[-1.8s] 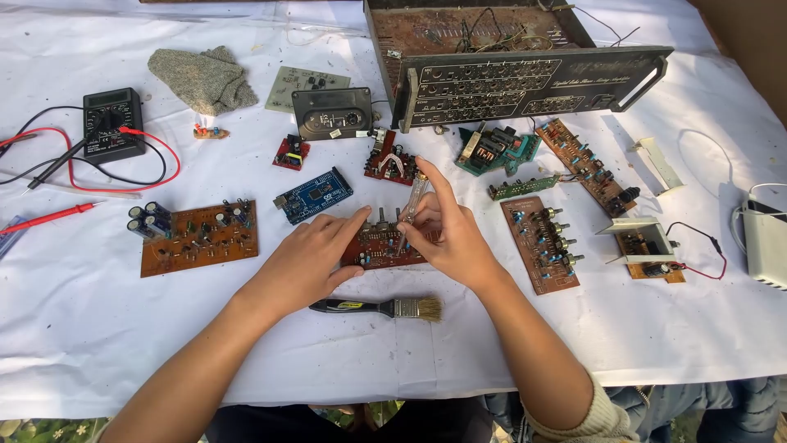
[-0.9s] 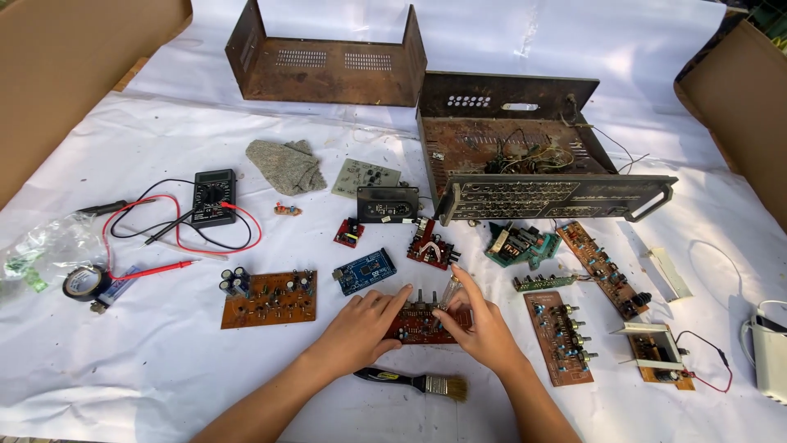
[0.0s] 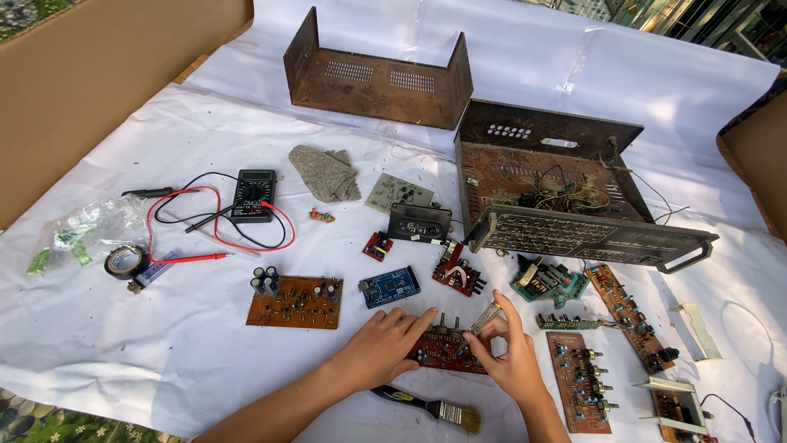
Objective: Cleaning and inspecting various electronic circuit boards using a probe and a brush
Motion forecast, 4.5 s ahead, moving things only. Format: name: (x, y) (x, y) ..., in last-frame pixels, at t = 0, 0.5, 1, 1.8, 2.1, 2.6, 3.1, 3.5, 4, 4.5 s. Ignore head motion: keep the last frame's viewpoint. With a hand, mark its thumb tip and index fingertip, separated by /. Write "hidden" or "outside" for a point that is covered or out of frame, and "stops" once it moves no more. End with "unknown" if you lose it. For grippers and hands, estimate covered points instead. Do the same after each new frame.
clear-handled tester screwdriver probe: (484, 319) (483, 318) (483, 319) (479, 323) (480, 326) (484, 320) (465, 332) (465, 335) (462, 342) (462, 342)
right hand: (468, 339)/(497, 289) (469, 339)/(496, 290) (468, 339)/(494, 290) (464, 343)/(490, 294) (464, 341)/(491, 301) (468, 329)/(496, 297) (455, 340)/(471, 314) (454, 340)/(470, 320) (447, 343)/(463, 330) (447, 345)/(464, 332)

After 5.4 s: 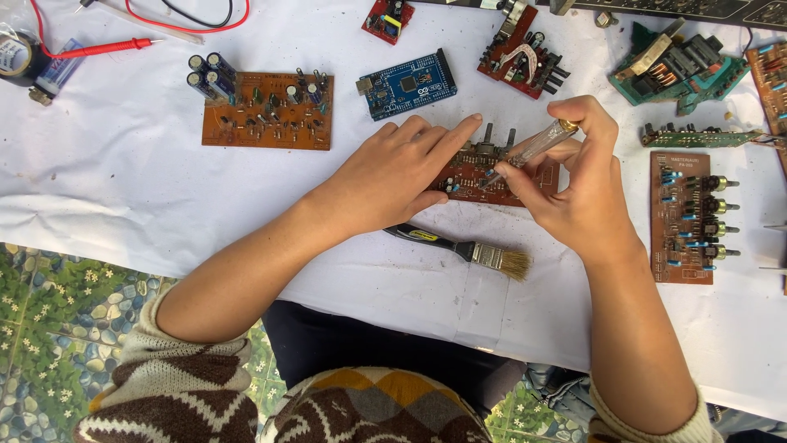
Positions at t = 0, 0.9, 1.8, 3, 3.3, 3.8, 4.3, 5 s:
clear-handled tester screwdriver probe: (532, 148) (518, 170) (551, 157) (549, 146) (553, 147) (541, 152) (546, 153) (550, 155)
right hand: (502, 170)/(555, 116) (496, 186)/(527, 144) (511, 176)/(579, 140) (512, 159)/(581, 115) (514, 161)/(587, 119) (495, 168)/(570, 131) (506, 170)/(573, 128) (504, 167)/(581, 131)

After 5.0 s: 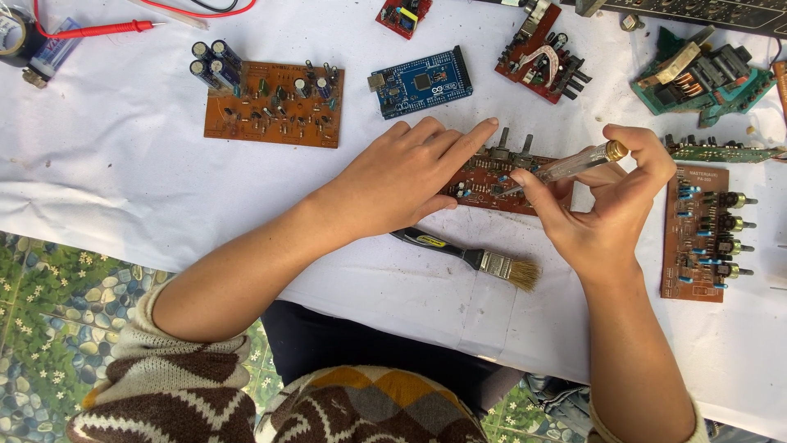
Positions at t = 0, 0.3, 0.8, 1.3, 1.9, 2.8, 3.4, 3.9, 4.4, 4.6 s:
clear-handled tester screwdriver probe: (569, 166) (587, 175) (533, 206) (540, 207) (531, 206) (528, 213) (522, 207) (519, 207) stops
right hand: (520, 175)/(606, 144) (540, 169)/(632, 146) (521, 202)/(509, 193) (519, 199)/(521, 207) (508, 203)/(516, 204) (528, 207)/(510, 214) (518, 197)/(504, 208) (512, 199)/(500, 205) stops

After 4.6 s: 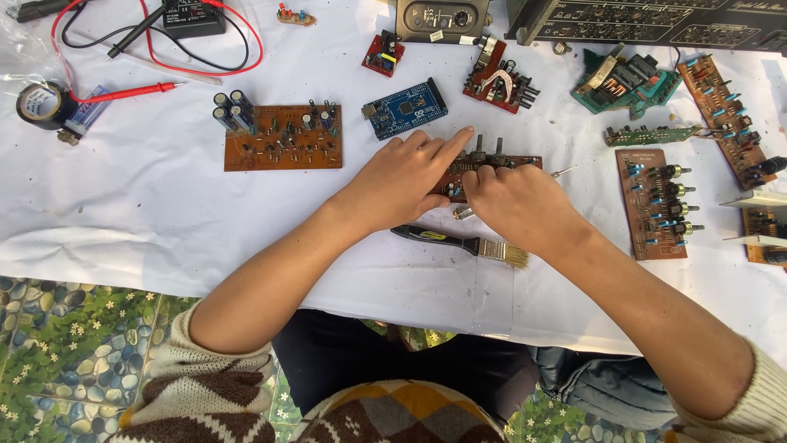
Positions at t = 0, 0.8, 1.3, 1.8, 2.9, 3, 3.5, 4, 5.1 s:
clear-handled tester screwdriver probe: (507, 194) (507, 198) (508, 195) (508, 191) (513, 181) (527, 170) (564, 178) (549, 181) (557, 197)
red-brown circuit board with three knob shafts: (480, 177) (478, 179) (478, 178) (478, 177) (479, 181) (478, 179) (491, 177) (496, 179) (497, 179)
left hand: (443, 203)/(469, 130) (443, 202)/(469, 130) (444, 203)/(470, 128) (443, 202)/(469, 130) (442, 202)/(469, 130) (443, 201)/(469, 130) (468, 181)/(467, 163) (478, 185)/(464, 187) (493, 175)/(480, 198)
right hand: (499, 192)/(490, 196) (496, 191)/(493, 198) (499, 187)/(494, 196) (493, 194)/(493, 204) (494, 183)/(500, 192) (498, 178)/(515, 181) (517, 201)/(528, 146) (512, 206)/(527, 149) (528, 215)/(522, 145)

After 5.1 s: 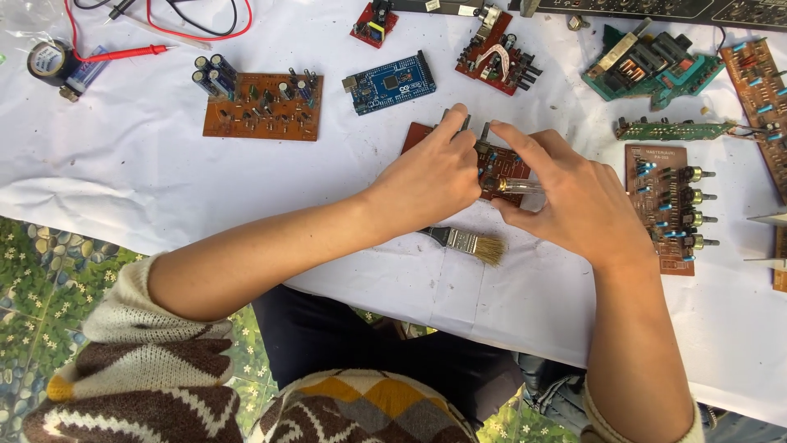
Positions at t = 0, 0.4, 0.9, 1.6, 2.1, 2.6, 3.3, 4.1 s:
clear-handled tester screwdriver probe: (529, 187) (515, 172) (519, 173) (521, 177) stops
left hand: (463, 157)/(450, 182) (456, 160)/(447, 179) (457, 165)/(436, 175) (440, 161)/(439, 170) (437, 159)/(437, 173) (426, 156)/(431, 179) (423, 161)/(435, 181) (429, 162)/(435, 178)
right hand: (498, 205)/(494, 126) (496, 204)/(489, 128) (493, 202)/(498, 110) (494, 204)/(505, 113) (496, 204)/(505, 113) (496, 203)/(508, 113) stops

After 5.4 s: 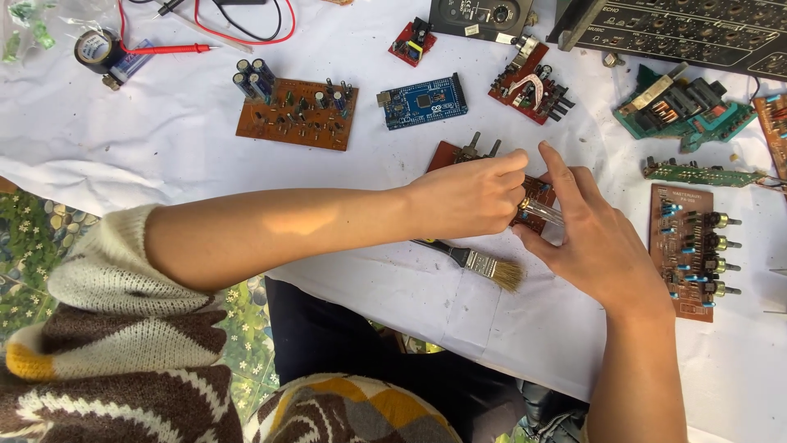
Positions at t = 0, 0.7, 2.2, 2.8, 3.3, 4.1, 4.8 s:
clear-handled tester screwdriver probe: (550, 214) (546, 214) (514, 233) stops
red-brown circuit board with three knob shafts: (492, 182) (492, 187) (484, 192) (483, 194) (486, 197) (486, 199) (481, 193)
left hand: (495, 189)/(476, 203) (458, 188)/(455, 188) (448, 168)/(447, 190) (461, 169)/(446, 189) (468, 172)/(452, 187) (463, 169)/(445, 191) (452, 179)/(449, 183)
right hand: (517, 232)/(542, 146) (509, 238)/(549, 147) (473, 246)/(521, 173) stops

